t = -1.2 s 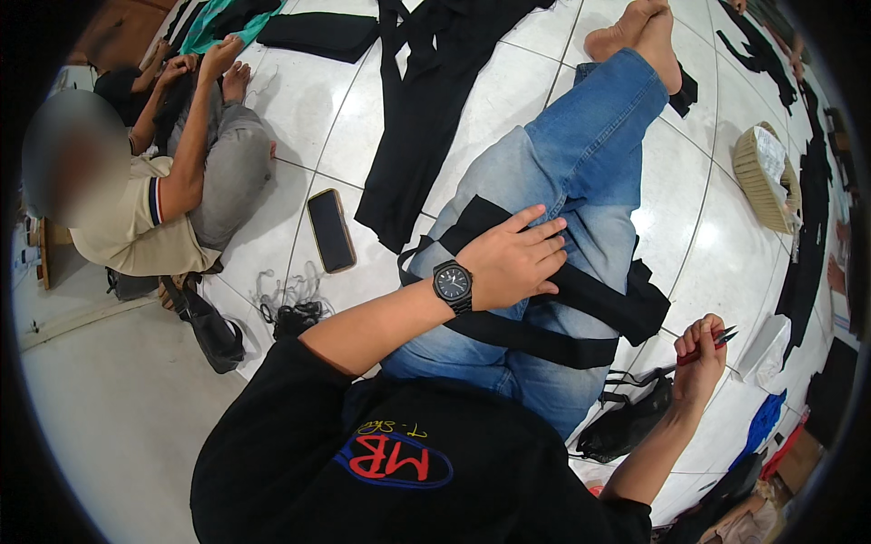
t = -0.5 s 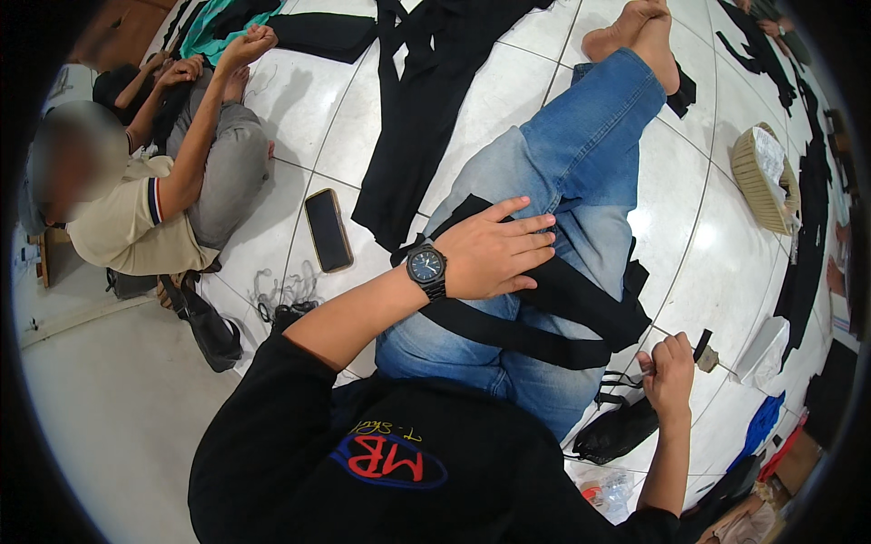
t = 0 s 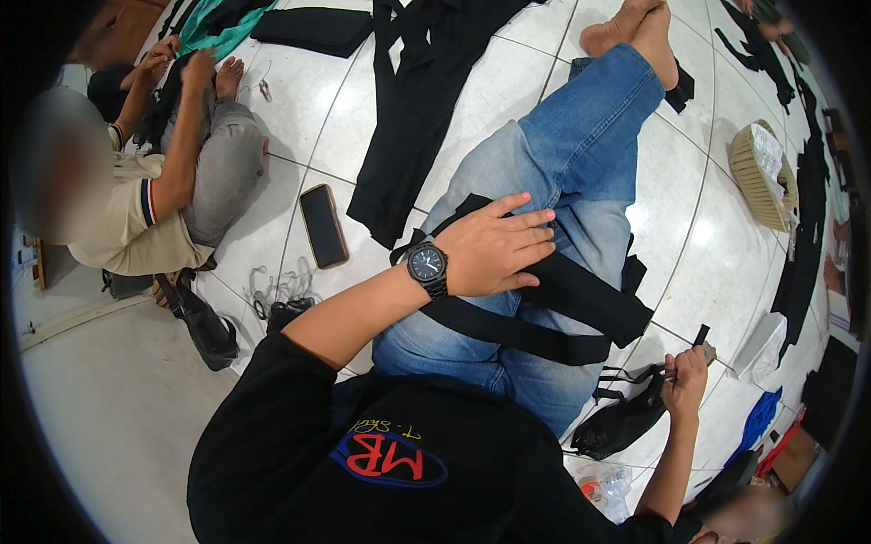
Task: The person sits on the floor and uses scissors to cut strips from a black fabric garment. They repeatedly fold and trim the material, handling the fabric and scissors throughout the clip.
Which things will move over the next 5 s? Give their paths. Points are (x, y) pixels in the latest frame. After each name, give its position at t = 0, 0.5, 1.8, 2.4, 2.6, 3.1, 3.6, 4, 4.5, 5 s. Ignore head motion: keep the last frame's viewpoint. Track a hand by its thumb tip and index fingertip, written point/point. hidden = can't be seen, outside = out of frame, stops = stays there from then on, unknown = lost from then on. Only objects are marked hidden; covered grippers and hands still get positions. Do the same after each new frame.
red thread snips: hidden hidden (684, 399) (589, 379) (603, 365) (634, 292) (631, 298) (582, 318) (530, 318) (493, 306)
black fabric piece with strips: (574, 291) (533, 272) (533, 272) (533, 272) (533, 272) (533, 272) (533, 272) (522, 270) (544, 271) (550, 272)
left hand: (536, 284)/(551, 247) (531, 282)/(552, 239) (571, 331)/(587, 283) (517, 285)/(517, 280) (337, 233)/(341, 233) (267, 344)/(261, 340) (257, 301)/(249, 287) (459, 231)/(446, 215) (457, 295)/(487, 245) (452, 308)/(507, 251)
right hand: (670, 359)/(677, 371) (676, 365)/(680, 377) (725, 395)/(706, 359) (626, 342)/(575, 286) (607, 338)/(581, 297) (653, 279)/(641, 261) (606, 299)/(624, 269) (572, 322)/(570, 297) (507, 325)/(517, 295) (477, 316)/(480, 292)

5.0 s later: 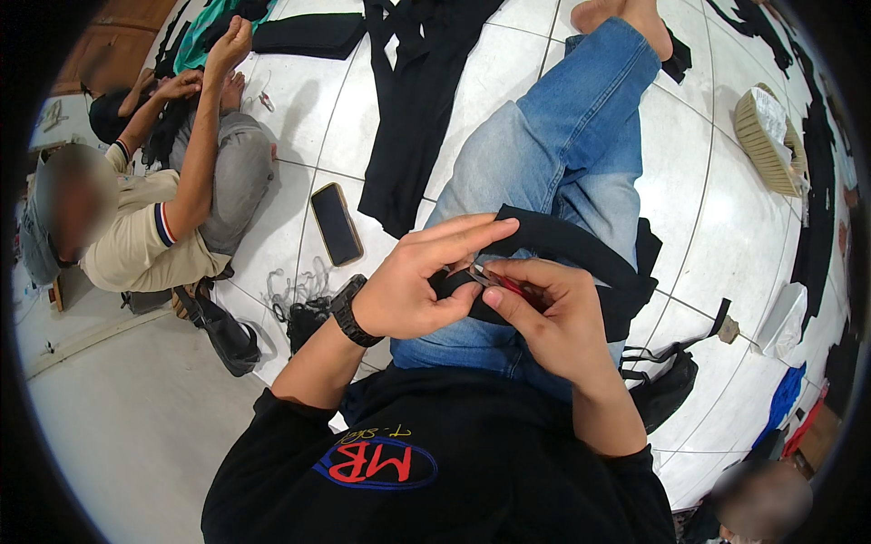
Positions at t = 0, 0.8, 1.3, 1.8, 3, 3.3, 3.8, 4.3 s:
red thread snips: (504, 283) (566, 281) (522, 280) (510, 282) (646, 316) (644, 312) (668, 317) (657, 334)
black fabric piece with strips: (561, 248) (536, 238) (554, 247) (559, 246) (570, 289) (574, 297) hidden hidden
left hand: (463, 288)/(512, 225) (442, 227)/(433, 171) (463, 263)/(478, 226) (457, 290)/(505, 230) (510, 297)/(541, 271) (511, 307)/(519, 289) unknown
right hand: (488, 293)/(490, 271) (539, 294)/(542, 257) (512, 289)/(509, 271) (496, 291)/(497, 271) (637, 329)/(629, 291) (639, 315)/(629, 290) (678, 316)/(660, 291) (671, 327)/(654, 304)

